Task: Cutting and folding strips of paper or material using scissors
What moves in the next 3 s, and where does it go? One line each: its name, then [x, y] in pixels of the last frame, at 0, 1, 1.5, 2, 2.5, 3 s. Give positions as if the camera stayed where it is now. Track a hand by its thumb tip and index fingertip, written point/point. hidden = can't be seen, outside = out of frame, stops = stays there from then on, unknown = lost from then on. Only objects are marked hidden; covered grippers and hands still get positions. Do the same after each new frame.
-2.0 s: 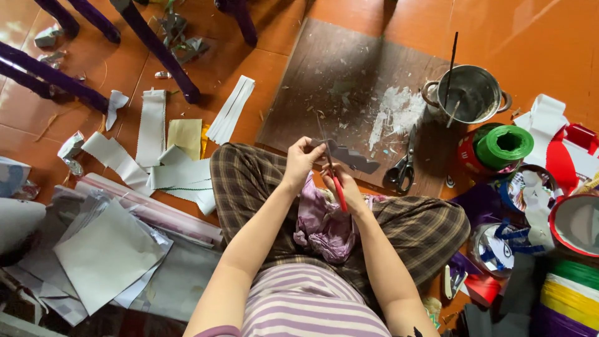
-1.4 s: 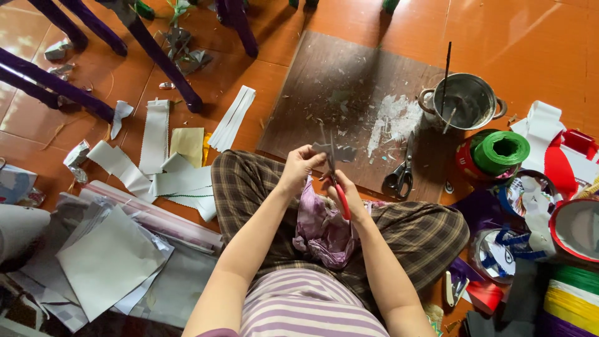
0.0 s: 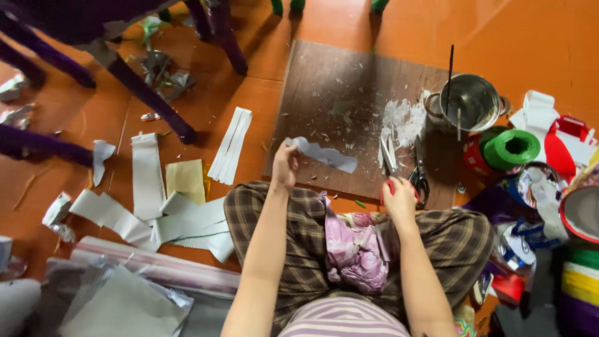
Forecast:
gray scalloped paper strip: [324, 154] [357, 155] [343, 188] [353, 178] [344, 190] [441, 161]
left hand: [293, 146]/[291, 144] [327, 179]/[328, 171] [295, 166]/[302, 166] [307, 173]/[303, 163] [311, 191]/[315, 189] [269, 151]/[260, 127]
right hand: [384, 184]/[388, 178] [357, 162]/[357, 164] [344, 193]/[346, 194] [354, 185]/[356, 184] [348, 199]/[351, 199] [442, 174]/[445, 174]

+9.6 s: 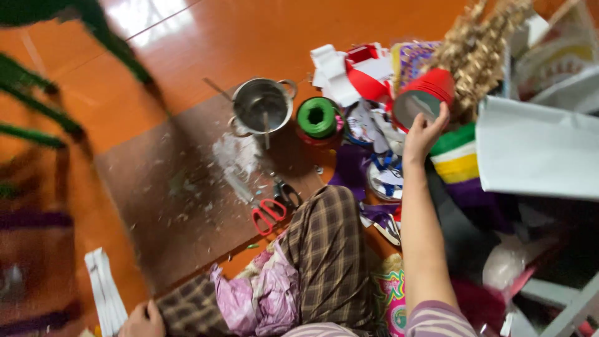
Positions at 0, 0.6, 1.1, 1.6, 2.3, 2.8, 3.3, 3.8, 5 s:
left hand: [150, 302]/[145, 305] outside outside/[176, 336] outside outside outside outside outside outside
right hand: [423, 115]/[442, 103] [290, 199]/[288, 191] unknown

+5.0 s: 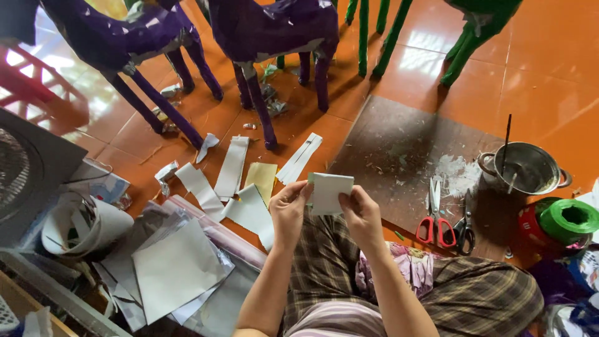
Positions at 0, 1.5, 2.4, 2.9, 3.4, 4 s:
red-handled scissors: [435, 217] [417, 213] [350, 263] [340, 267] [357, 237] [354, 270]
green foil sheet with white backing: [330, 194] [288, 222] [279, 235] [297, 251] [309, 255] [321, 243]
left hand: [312, 186]/[313, 185] [285, 221]/[277, 203] [281, 221]/[269, 193] [297, 249]/[306, 222] [303, 255]/[318, 220] [303, 216]/[329, 213]
right hand: [341, 195]/[339, 194] [415, 216]/[415, 209] [353, 287]/[333, 268] [360, 278]/[330, 281] [352, 266]/[343, 238] [346, 261]/[337, 250]

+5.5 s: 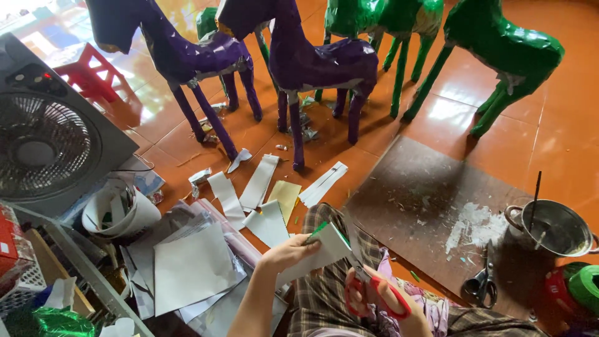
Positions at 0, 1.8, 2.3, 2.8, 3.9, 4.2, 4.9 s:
red-handled scissors: [362, 274] [463, 250] stops
green foil sheet with white backing: [314, 253] [383, 234] [384, 233] [385, 234] [369, 221] [369, 228] [269, 216]
narrow green foil strip with white backing: hidden hidden hidden hidden [412, 209] [398, 208] [334, 187]
left hand: [319, 245]/[323, 249] [385, 196]/[393, 209] [387, 194]/[394, 207] [391, 191]/[393, 199] [385, 176]/[381, 176] [381, 177]/[385, 179] [262, 164]/[282, 159]

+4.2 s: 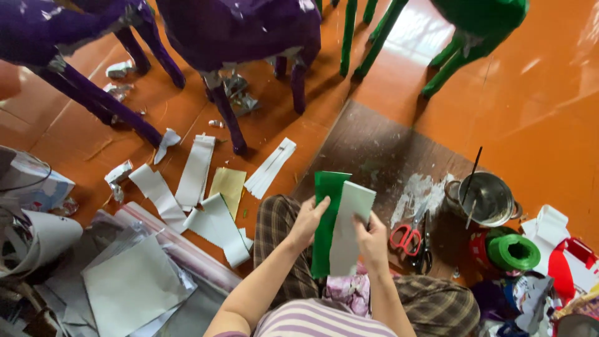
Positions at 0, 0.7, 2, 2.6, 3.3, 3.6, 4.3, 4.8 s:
green foil sheet with white backing: [327, 220] [222, 224] [217, 219] stops
narrow green foil strip with white backing: [350, 227] [285, 195] [347, 236] [324, 217] [318, 210] [315, 209] [321, 228] [317, 250]
left hand: [331, 197]/[336, 196] [190, 210]/[215, 196] [318, 258]/[326, 243] [280, 219]/[275, 214] [277, 209]/[273, 204] [275, 208]/[275, 206] [260, 232]/[266, 227] [326, 242]/[341, 231]
right hand: [353, 219]/[352, 208] [292, 201]/[288, 189] [379, 215]/[383, 213] [369, 211]/[374, 213] [371, 206]/[367, 209] [358, 211]/[359, 211] [375, 231]/[373, 224] [369, 227]/[355, 228]

